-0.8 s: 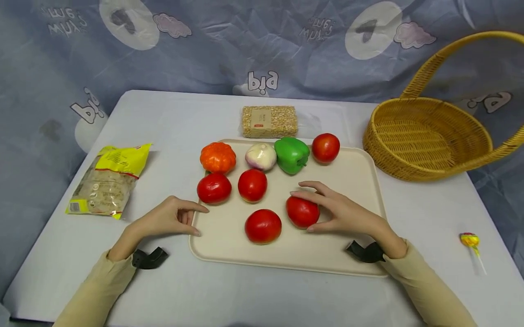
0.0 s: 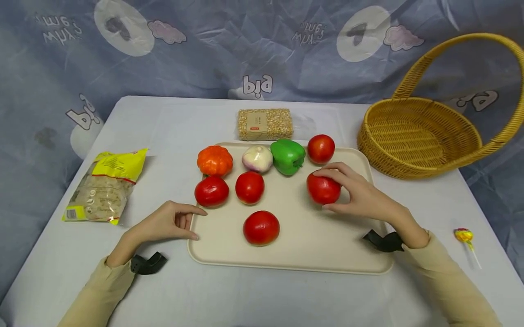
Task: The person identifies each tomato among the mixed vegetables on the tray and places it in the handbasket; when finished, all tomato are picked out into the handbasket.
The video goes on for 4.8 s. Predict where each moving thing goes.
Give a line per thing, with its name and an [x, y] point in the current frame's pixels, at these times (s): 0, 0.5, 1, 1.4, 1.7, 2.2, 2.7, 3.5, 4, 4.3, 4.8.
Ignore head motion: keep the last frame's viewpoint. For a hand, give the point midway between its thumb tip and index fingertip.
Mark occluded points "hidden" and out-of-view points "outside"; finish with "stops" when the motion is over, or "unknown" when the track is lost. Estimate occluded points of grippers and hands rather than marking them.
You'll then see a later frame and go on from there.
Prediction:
red tomato: [323, 187] [364, 143] [392, 123] [403, 127] [414, 135] stops
right hand: [326, 192] [368, 146] [397, 120] [409, 122] [419, 130] [420, 132] [426, 130] [417, 124] [383, 128] [354, 134] [328, 146]

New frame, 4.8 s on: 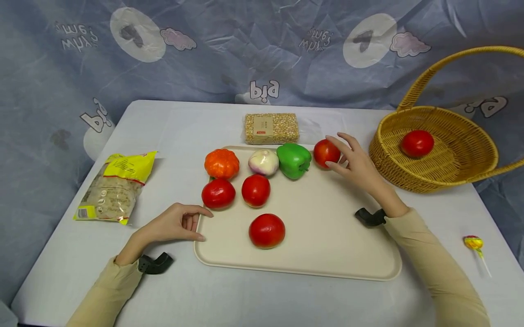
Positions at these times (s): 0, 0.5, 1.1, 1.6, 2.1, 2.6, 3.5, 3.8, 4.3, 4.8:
red tomato: [326, 153] [326, 153] [342, 152] [375, 144] [413, 141] [413, 148] stops
right hand: [334, 151] [329, 155] [346, 155] [380, 146] [417, 140] [418, 144] [421, 139] [424, 139] [438, 135] [418, 135]

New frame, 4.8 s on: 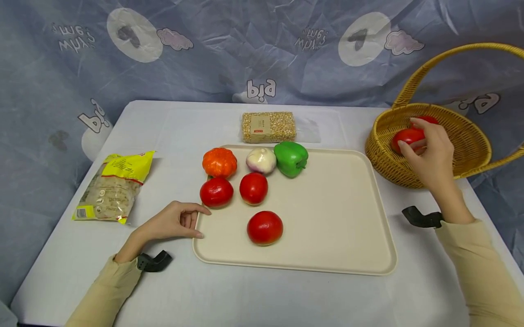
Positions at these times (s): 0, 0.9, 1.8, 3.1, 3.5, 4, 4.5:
red tomato: [216, 192] [216, 192] [216, 192] [249, 172] [299, 152] [365, 141] [402, 144]
left hand: [211, 227] [211, 228] [211, 227] [216, 208] [217, 204] stops
right hand: [413, 131] [315, 153] [224, 188] [256, 178] [305, 159] [372, 144] [408, 141]

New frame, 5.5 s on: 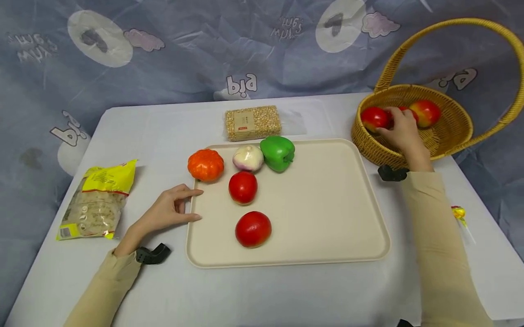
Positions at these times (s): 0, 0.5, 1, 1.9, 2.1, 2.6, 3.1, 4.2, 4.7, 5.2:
red tomato: [242, 187] [242, 187] [242, 187] [242, 187] [242, 187] [241, 188] [249, 191] [308, 157] [348, 134] [378, 123]
right hand: [389, 118] [389, 113] [352, 112] [255, 171] [246, 182] [244, 195] [251, 200] [311, 161] [353, 135] [382, 119]

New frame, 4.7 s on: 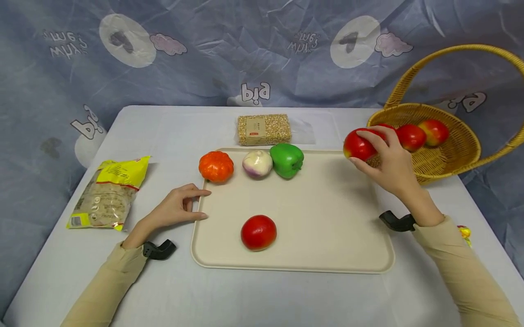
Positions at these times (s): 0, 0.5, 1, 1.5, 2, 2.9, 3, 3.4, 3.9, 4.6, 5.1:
red tomato: [359, 145] [389, 137] [404, 143] [411, 147] stops
right hand: [362, 148] [392, 134] [409, 138] [414, 143] [419, 141] [424, 133] [421, 132] [400, 132] [353, 150] [279, 203] [259, 237]

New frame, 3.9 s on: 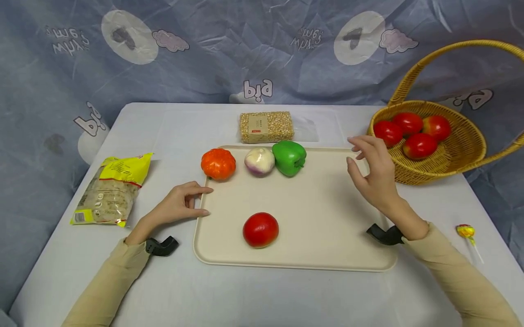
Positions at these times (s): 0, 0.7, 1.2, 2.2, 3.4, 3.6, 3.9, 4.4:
red tomato: [260, 230] [260, 230] [260, 230] [286, 209] [386, 142] [401, 140] [408, 141] [407, 151]
right hand: [356, 148] [281, 201] [261, 234] [288, 217] [390, 145] [406, 139] [412, 140] [411, 147]

